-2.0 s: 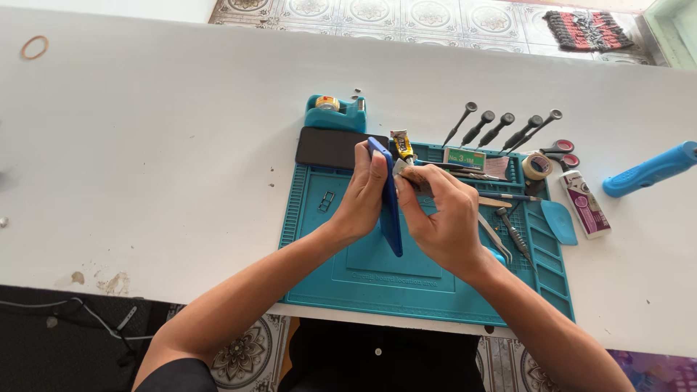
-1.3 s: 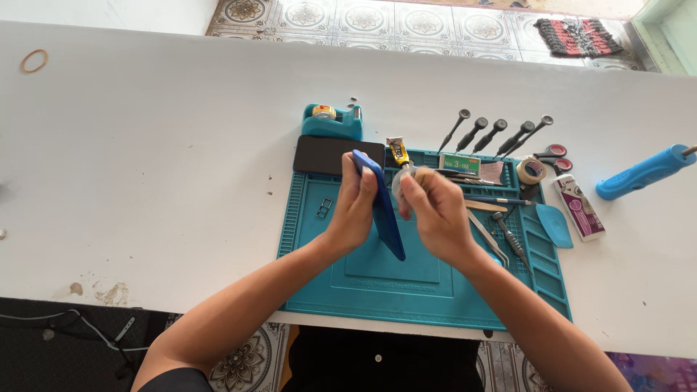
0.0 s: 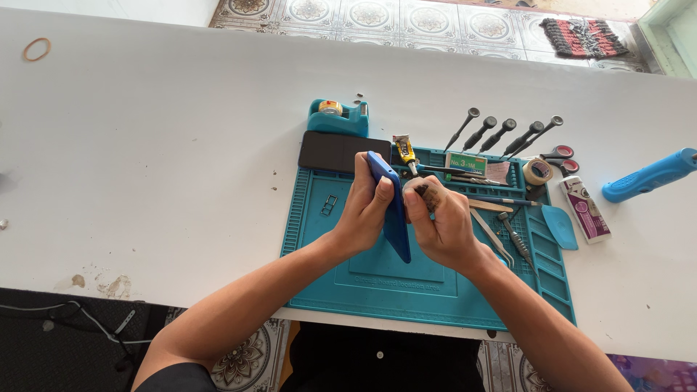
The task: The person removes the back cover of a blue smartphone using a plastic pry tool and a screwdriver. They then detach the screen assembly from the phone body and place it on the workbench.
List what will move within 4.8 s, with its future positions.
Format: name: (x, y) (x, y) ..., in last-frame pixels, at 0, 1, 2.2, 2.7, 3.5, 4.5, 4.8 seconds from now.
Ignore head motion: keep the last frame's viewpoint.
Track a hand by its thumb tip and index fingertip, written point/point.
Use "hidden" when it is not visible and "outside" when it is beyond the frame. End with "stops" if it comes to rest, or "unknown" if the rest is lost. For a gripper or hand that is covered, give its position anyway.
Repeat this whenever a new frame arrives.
blue smartphone: (393, 208) (396, 207) (395, 201) (399, 199) (389, 179) (374, 171) (363, 165)
thin clear plastic pry tool: (416, 189) (421, 184) (409, 177) (422, 173) (408, 183) (379, 234) (372, 231)
left hand: (385, 180)/(383, 174) (390, 174)/(390, 170) (384, 160)/(392, 159) (397, 165)/(403, 185) (385, 149)/(397, 161) (362, 139)/(376, 178) (346, 137)/(363, 173)
right hand: (407, 193)/(404, 199) (409, 186)/(409, 188) (403, 181)/(412, 192) (418, 182)/(427, 202) (415, 173)/(415, 199) (368, 232)/(374, 239) (366, 217)/(374, 224)

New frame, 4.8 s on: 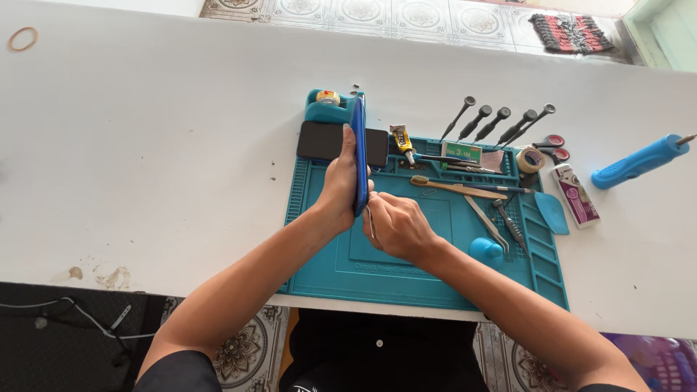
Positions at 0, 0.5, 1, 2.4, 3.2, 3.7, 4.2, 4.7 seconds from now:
blue smartphone: (360, 156) (344, 142) (330, 155) (338, 139) (344, 149) (349, 153) stops
thin clear plastic pry tool: (370, 220) (374, 196) (377, 184) (379, 184) (365, 187) (370, 192) (371, 198) (370, 198)
left hand: (344, 127)/(360, 163) (340, 134)/(351, 108) (339, 168)/(337, 115) (334, 133)/(365, 132) (341, 132)/(371, 152) (347, 128)/(371, 149) stops
right hand: (363, 207)/(372, 214) (364, 205)/(383, 185) (380, 186)/(373, 207) (377, 186)/(374, 204) (362, 195)/(361, 209) (367, 196)/(361, 216) (359, 206)/(367, 222) (357, 208)/(367, 223)

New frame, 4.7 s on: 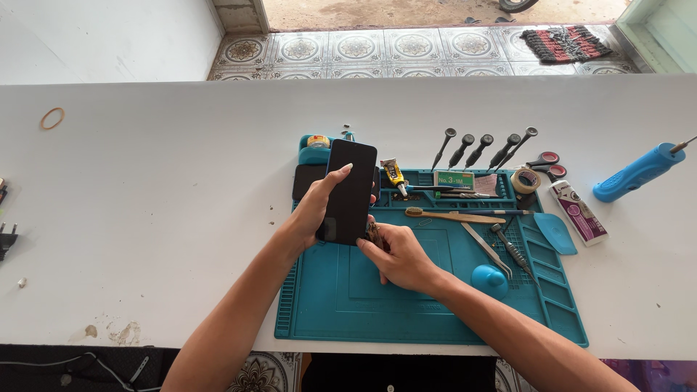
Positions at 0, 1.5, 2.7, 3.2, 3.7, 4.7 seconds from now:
blue smartphone: (348, 193) (349, 202) (355, 196) (363, 199) (353, 189) (353, 185)
thin clear plastic pry tool: (371, 231) (370, 251) (382, 236) (384, 232) (395, 218) (396, 216)
left hand: (345, 168)/(369, 182) (355, 174)/(357, 183) (375, 197)/(365, 172) (380, 202)/(370, 181) (307, 173)/(345, 156) (299, 177)/(342, 153)
right hand: (359, 242)/(371, 256) (358, 268)/(378, 257) (375, 240)/(396, 257) (381, 239)/(401, 255) (386, 215)/(391, 225) (383, 220)/(388, 223)

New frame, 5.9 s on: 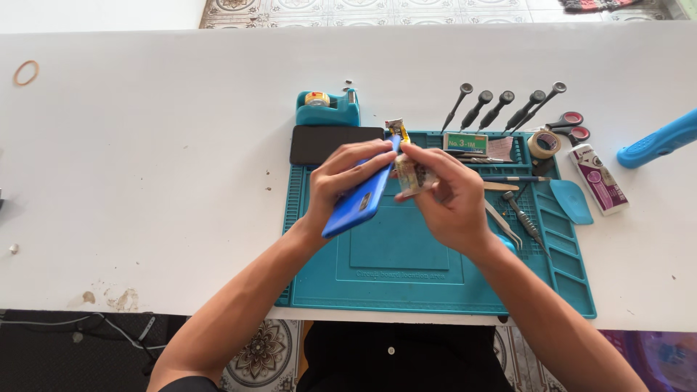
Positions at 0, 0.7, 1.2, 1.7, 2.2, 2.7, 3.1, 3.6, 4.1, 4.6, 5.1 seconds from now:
blue smartphone: (364, 193) (375, 203) (371, 205) (371, 211) (374, 215) (378, 212) (377, 213) (374, 215) (376, 212) stops
thin clear plastic pry tool: (407, 175) (424, 180) (398, 186) (402, 192) (403, 195) (405, 197) (402, 200) (401, 207) (399, 210) stops
left hand: (387, 191)/(397, 154) (396, 214)/(397, 174) (401, 226)/(396, 175) (395, 210)/(402, 180) (401, 216)/(410, 182) (409, 220)/(417, 181) (406, 214)/(418, 178) (406, 217)/(416, 176) (407, 216)/(417, 171) (409, 213)/(417, 169) (409, 210)/(414, 167)
right hand: (411, 183)/(401, 142) (408, 177)/(399, 147) (397, 180)/(396, 202) (400, 189)/(400, 208) (402, 195)/(399, 210) (409, 193)/(403, 205) (408, 197)/(400, 206) (406, 203)/(411, 221) (404, 206)/(414, 224) (403, 208)/(409, 223) (400, 206)/(406, 222)

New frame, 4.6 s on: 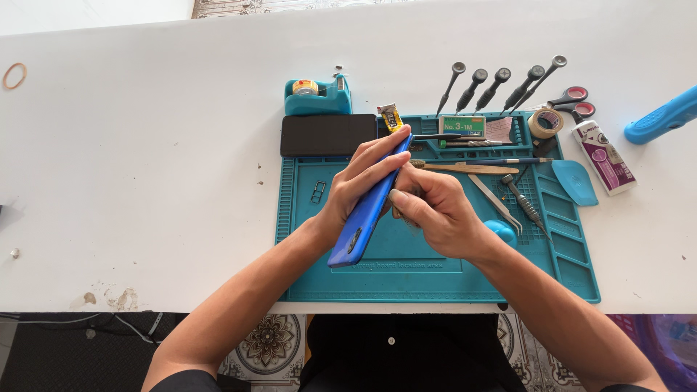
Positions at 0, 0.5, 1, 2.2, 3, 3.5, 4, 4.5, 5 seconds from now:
blue smartphone: (370, 201) (370, 199) (372, 196) (376, 195) (380, 192) (372, 188) (376, 196) (382, 193) (385, 191)
thin clear plastic pry tool: (395, 204) (393, 201) (390, 200) (405, 172) (401, 186) (392, 196) (395, 187) (402, 181) (405, 182)
left hand: (405, 202)/(410, 157) (405, 199)/(408, 154) (402, 196)/(410, 144) (402, 194)/(406, 147) (409, 192)/(397, 144) (406, 195)/(391, 143) (408, 203)/(396, 161) (408, 202)/(404, 158) (406, 195)/(403, 151)
right hand: (399, 197)/(406, 212) (395, 195)/(402, 211) (397, 195)/(400, 210) (410, 170)/(416, 188) (404, 173)/(407, 197) (398, 185)/(398, 205) (399, 174)/(401, 196) (403, 167)/(410, 189) (406, 170)/(414, 191)

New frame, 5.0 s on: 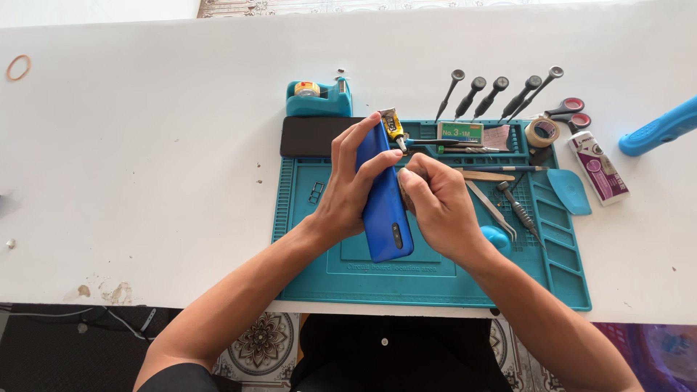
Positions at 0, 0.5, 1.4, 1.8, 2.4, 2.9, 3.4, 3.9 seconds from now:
left hand: (402, 199)/(401, 155) (406, 201)/(395, 149) (407, 212)/(401, 160) (403, 208)/(410, 149) (409, 210)/(401, 145) (402, 200)/(394, 142) (403, 199)/(390, 138) (404, 205)/(391, 138)
right hand: (404, 174)/(410, 195) (403, 177)/(410, 199) (404, 171)/(407, 193) (409, 162)/(415, 184) (406, 174)/(414, 197) (401, 180)/(410, 202) (400, 185)/(405, 207) (404, 188)/(407, 209)

